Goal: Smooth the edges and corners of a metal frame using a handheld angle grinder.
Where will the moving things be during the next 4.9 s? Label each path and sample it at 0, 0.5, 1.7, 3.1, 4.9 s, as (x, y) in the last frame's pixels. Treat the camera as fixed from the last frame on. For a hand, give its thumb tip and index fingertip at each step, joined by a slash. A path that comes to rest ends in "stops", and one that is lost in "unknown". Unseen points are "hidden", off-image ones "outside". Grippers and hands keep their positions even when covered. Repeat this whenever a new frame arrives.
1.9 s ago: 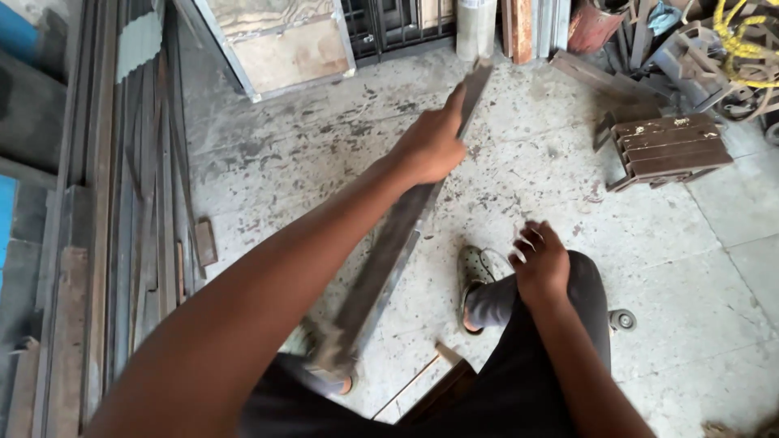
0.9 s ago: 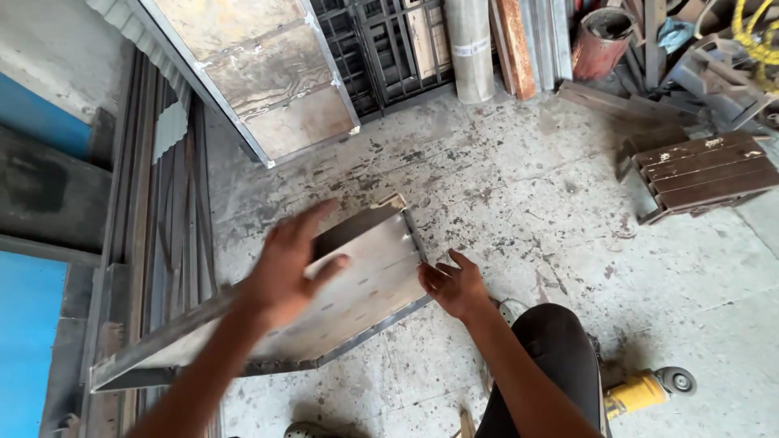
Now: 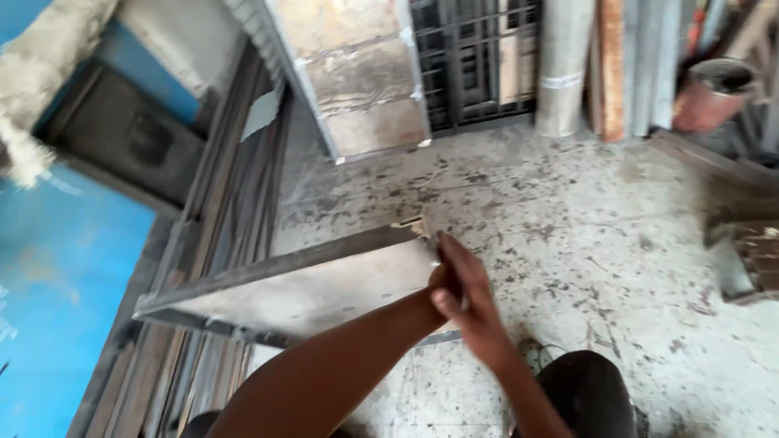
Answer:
metal frame with sheet panel: (310, 292) (284, 295) (275, 292) (390, 334) hidden
left hand: (443, 288)/(446, 266) (442, 291)/(444, 269) (378, 292)/(379, 278) (273, 374)/(284, 348) unknown
right hand: (439, 286)/(448, 237) (383, 279)/(399, 218) (478, 286)/(476, 278) (481, 295)/(469, 282) outside

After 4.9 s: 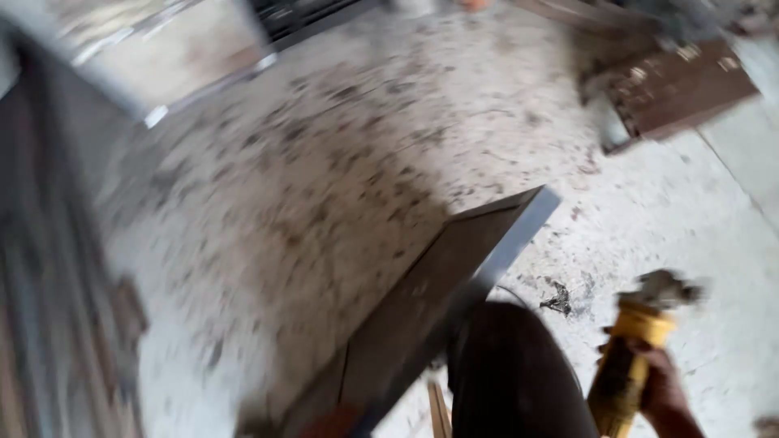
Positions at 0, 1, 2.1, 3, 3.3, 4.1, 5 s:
metal frame with sheet panel: hidden outside (274, 419) (223, 436) (233, 434) (298, 410) (320, 373)
yellow angle grinder: (633, 359) outside outside outside outside outside outside
right hand: (634, 350)/(612, 338) outside outside outside outside outside (564, 248)/(462, 272)

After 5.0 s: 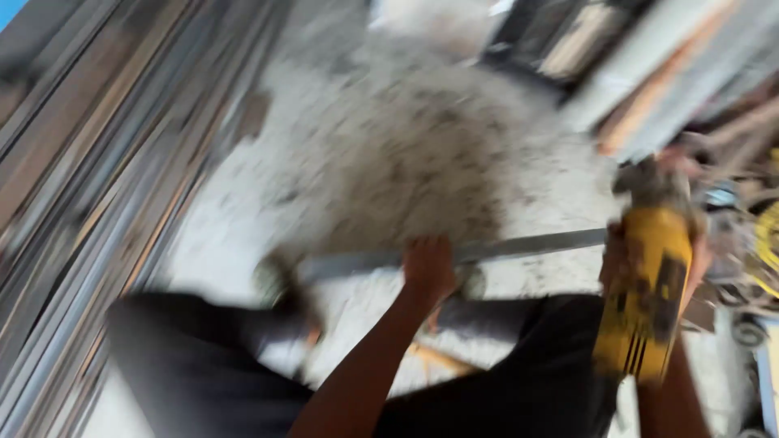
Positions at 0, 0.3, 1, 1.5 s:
metal frame with sheet panel: (463, 253) (395, 282) (435, 291) (426, 291)
yellow angle grinder: (648, 280) outside (630, 357) (639, 357)
left hand: (446, 274)/(441, 243) (470, 281)/(475, 250) (457, 301)/(464, 272) (463, 309)/(467, 281)
right hand: (705, 236)/(620, 237) (721, 421)/(669, 394) (610, 316)/(608, 322) (610, 313)/(609, 321)

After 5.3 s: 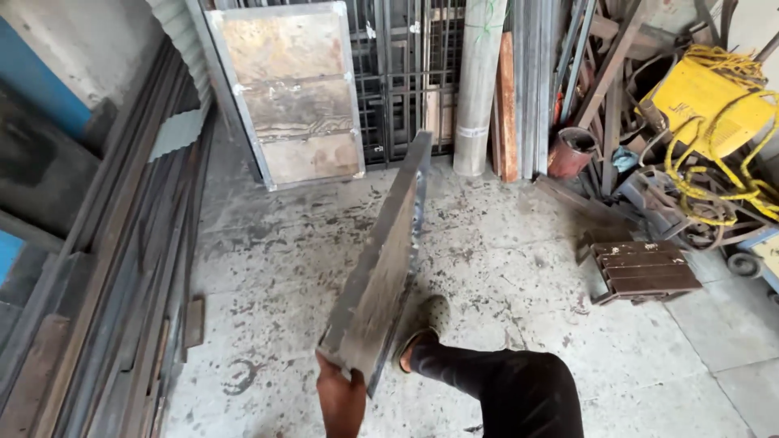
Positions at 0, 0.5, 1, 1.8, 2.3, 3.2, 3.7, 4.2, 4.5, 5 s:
metal frame with sheet panel: (383, 268) (382, 305) (379, 361) (428, 349) (398, 358) stops
yellow angle grinder: hidden hidden (692, 393) (646, 322) (542, 241) (546, 248) stops

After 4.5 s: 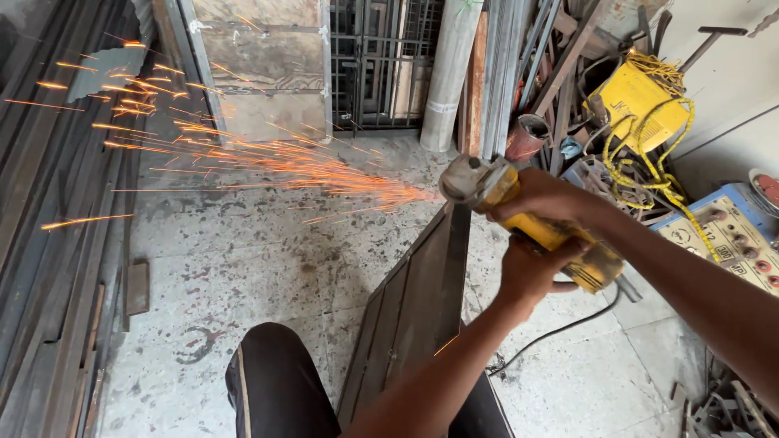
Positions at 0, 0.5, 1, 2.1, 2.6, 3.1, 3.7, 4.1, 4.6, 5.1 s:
yellow angle grinder: (536, 224) (535, 225) (537, 224) (554, 233) (560, 232) (561, 222) (550, 233) (550, 239) (547, 236) (551, 243)
left hand: (582, 248)/(557, 232) (584, 252)/(555, 232) (589, 254)/(562, 235) (590, 251)/(582, 245) (593, 249)/(583, 240) (577, 228)/(574, 228) (513, 218)/(559, 214) (512, 221)/(555, 214) (511, 221)/(554, 216) (514, 221)/(564, 219)
right hand: (494, 222)/(487, 203) (498, 222)/(487, 197) (503, 221)/(496, 204) (507, 213)/(503, 210) (512, 210)/(508, 206) (518, 195)/(511, 197) (502, 199)/(509, 207) (502, 201)/(504, 207) stops

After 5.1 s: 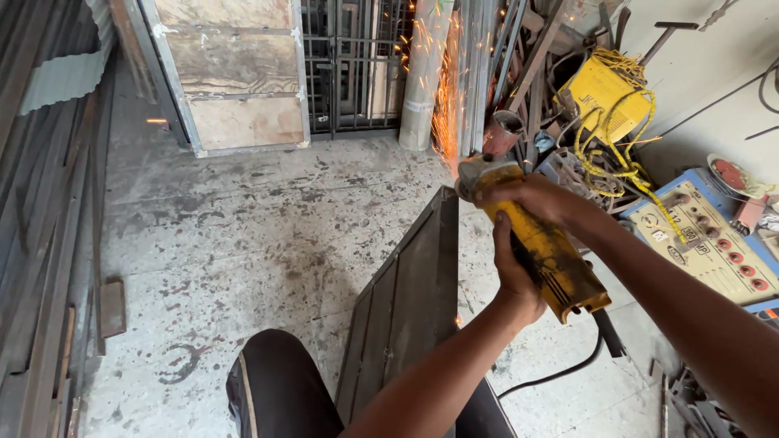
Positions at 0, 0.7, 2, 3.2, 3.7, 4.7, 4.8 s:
yellow angle grinder: (533, 237) (531, 230) (528, 231) (534, 239) (551, 245) (536, 232) (537, 232)
left hand: (497, 217)/(544, 213) (496, 212)/(536, 209) (492, 218)/(533, 207) (500, 219)/(557, 225) (526, 227)/(561, 232) (585, 251)/(536, 229) (586, 251)/(538, 228)
right hand: (485, 201)/(481, 202) (483, 194)/(479, 195) (479, 201)/(476, 202) (486, 202)/(479, 201) (524, 209)/(509, 207) (502, 224)/(504, 205) (503, 226)/(506, 206)

